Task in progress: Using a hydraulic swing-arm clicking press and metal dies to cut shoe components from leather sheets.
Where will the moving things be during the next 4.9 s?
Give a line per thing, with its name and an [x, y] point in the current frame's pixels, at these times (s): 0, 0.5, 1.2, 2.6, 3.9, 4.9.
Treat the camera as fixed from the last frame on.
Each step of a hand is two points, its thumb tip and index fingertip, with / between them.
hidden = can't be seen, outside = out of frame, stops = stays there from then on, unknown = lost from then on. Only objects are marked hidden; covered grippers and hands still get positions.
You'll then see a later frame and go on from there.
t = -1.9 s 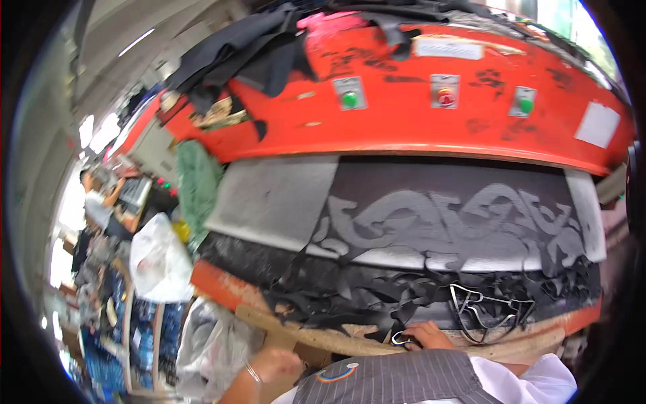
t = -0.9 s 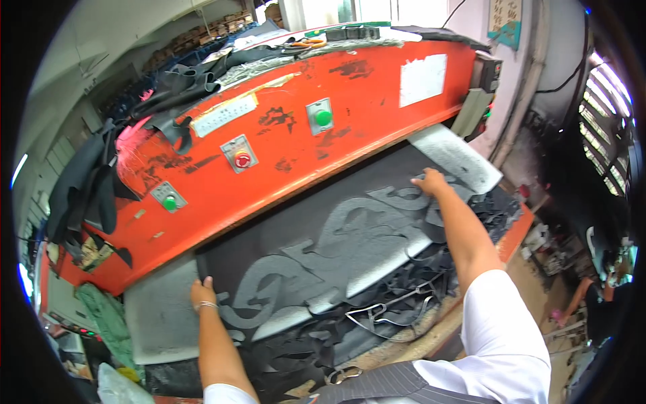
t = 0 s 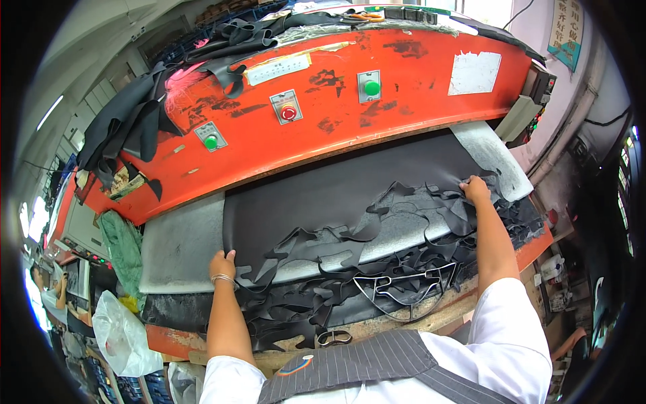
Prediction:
large curved metal cutting die: [406, 291] [406, 291] [406, 291] [411, 308] [301, 231] hidden
left hand: [232, 251]/[224, 257] [234, 256]/[219, 251] [307, 312]/[301, 308] [269, 256]/[264, 245] [252, 236]/[244, 218] [291, 293]/[286, 294]
right hand: [460, 184]/[468, 184] [480, 229]/[491, 229] [428, 215]/[435, 203] [441, 344]/[424, 306] [324, 252]/[329, 234] [426, 221]/[431, 196]

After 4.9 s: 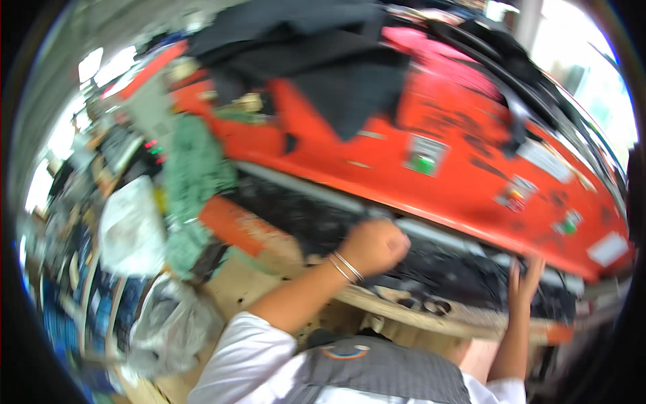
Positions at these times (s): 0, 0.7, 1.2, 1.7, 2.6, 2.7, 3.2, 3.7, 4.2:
large curved metal cutting die: hidden hidden [436, 217] [419, 191] [452, 201] [451, 201] [443, 198] stops
sliding press table with grey cutting board: [394, 247] [388, 228] [404, 244] stops
left hand: [404, 247]/[396, 244] [425, 298]/[418, 292] [409, 260]/[413, 239] [389, 241]/[392, 220] [396, 208]/[396, 193] [397, 205]/[397, 190] [386, 194]/[386, 189] stops
right hand: [513, 264]/[528, 249] [501, 322]/[503, 306] [429, 216]/[428, 214] [424, 168]/[420, 162] [475, 200]/[477, 199] [474, 201]/[476, 200] [465, 238]/[478, 215] [465, 247]/[478, 223] [461, 248]/[476, 225]

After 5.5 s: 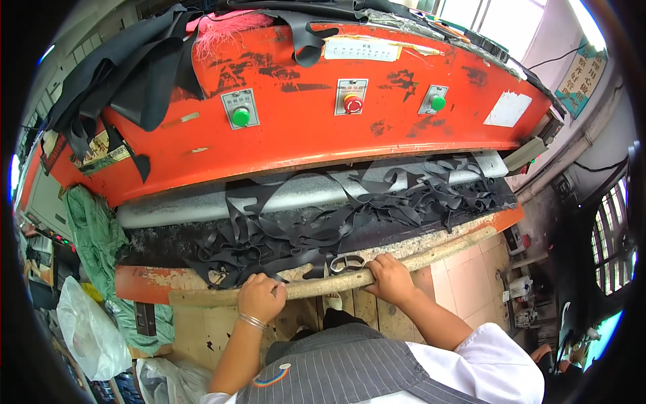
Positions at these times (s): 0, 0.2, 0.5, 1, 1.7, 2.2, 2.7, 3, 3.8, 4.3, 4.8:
large curved metal cutting die: [324, 170] [326, 169] [314, 171] [322, 179] [352, 161] [346, 168] [355, 164] [361, 167] hidden hidden [357, 160]
sliding press table with grey cutting board: [318, 222] [317, 233] [334, 245] [334, 245] [334, 245] [334, 245] [334, 245] [334, 245] [334, 245] [336, 223] [353, 235]
left hand: [281, 290]/[278, 290] [282, 301]/[277, 299] [280, 181]/[275, 181] [283, 185]/[285, 170] [330, 192]/[323, 180] [337, 202]/[329, 190] [339, 200]/[332, 188] [344, 201]/[337, 188] [355, 256]/[344, 257] [378, 290]/[375, 275] [370, 214]/[362, 205]
right hand: [367, 291]/[369, 272] [373, 305]/[375, 285] [346, 281]/[349, 261] [300, 237]/[319, 227] [368, 194]/[361, 168] [373, 195]/[360, 171] [375, 187]/[381, 174] [380, 188]/[385, 173] [402, 253]/[400, 235] [399, 278]/[396, 267] [341, 182]/[333, 180]

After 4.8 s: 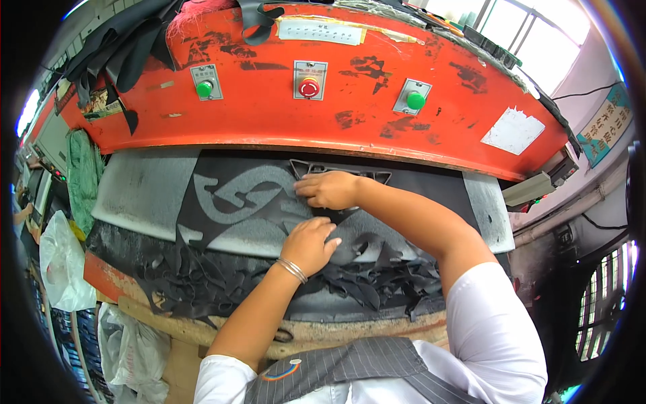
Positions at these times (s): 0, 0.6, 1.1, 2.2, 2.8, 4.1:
large curved metal cutting die: [341, 180] [376, 181] [354, 175] [363, 179] hidden [336, 175]
left hand: [339, 248]/[333, 234] [318, 223]/[312, 202] [302, 196]/[298, 191] [304, 191]/[300, 185] [173, 130]/[173, 148] [295, 162]/[286, 159]
right hand: [317, 202]/[309, 197] [407, 165]/[409, 162] [393, 183]/[396, 164] [399, 207]/[408, 181] [406, 158]/[422, 153] [362, 313]/[353, 299]

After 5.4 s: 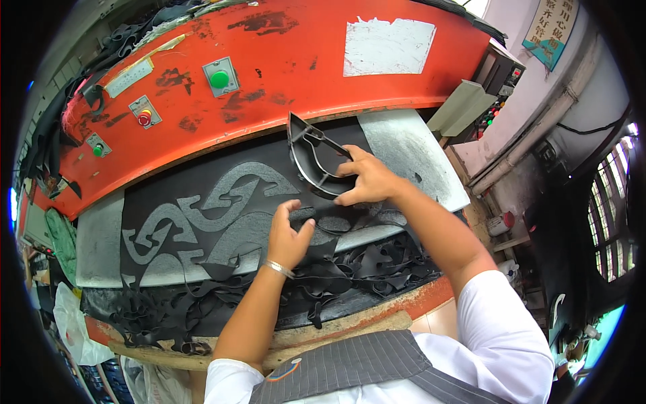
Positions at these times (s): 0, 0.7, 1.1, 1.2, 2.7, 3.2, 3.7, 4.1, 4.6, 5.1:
large curved metal cutting die: [321, 160] [337, 176] [331, 175] [332, 175] [333, 190] [333, 190] [333, 190] [333, 190] [329, 173] [336, 356]
sliding press table with grey cutting board: [273, 265] [273, 265] [273, 265] [273, 265] [273, 265] [273, 265] [271, 266] [258, 271] outside outside
left hand: [315, 223]/[301, 202] [304, 214]/[300, 202] [297, 214]/[293, 201] [298, 215]/[293, 201] [180, 215]/[176, 205] [98, 225]/[88, 224] [290, 325]/[285, 319] [291, 335]/[285, 333] [336, 321]/[334, 314] [311, 313]/[307, 283]
right hand: [342, 204]/[340, 177] [372, 201]/[381, 162] [369, 193]/[385, 158] [369, 194]/[383, 159] [372, 194]/[392, 166] [249, 226]/[260, 209] [325, 324]/[322, 310] [323, 285]/[322, 259] [329, 206]/[330, 166] [345, 333]/[320, 307]

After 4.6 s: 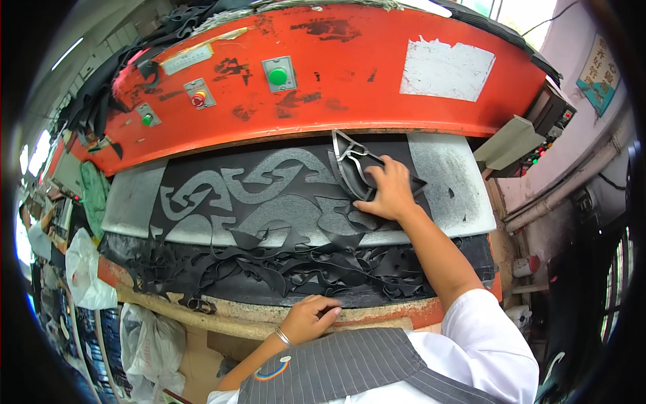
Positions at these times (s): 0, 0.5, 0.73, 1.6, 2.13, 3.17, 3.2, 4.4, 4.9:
large curved metal cutting die: [365, 170] [322, 294] [247, 345] [225, 385] [213, 386] hidden hidden hidden [319, 285]
sliding press table with grey cutting board: [293, 247] [293, 247] [293, 247] [293, 247] [293, 247] [293, 247] [293, 247] [293, 247] [242, 253]
bunch of cut black leather pieces: hidden hidden hidden [251, 364] [235, 379] outside outside hidden hidden
left hand: [338, 312]/[338, 305] [317, 289]/[322, 264] [283, 338]/[282, 299] [242, 370]/[258, 364] [233, 386]/[246, 376] outside outside outside [231, 308]/[223, 291]
right hand: [361, 206]/[370, 170] [341, 321]/[327, 288] [304, 350]/[283, 327] [290, 367]/[277, 349] [276, 381]/[258, 360] [350, 214]/[360, 208] [360, 214]/[372, 207] [351, 280]/[364, 268] [310, 314]/[323, 306]

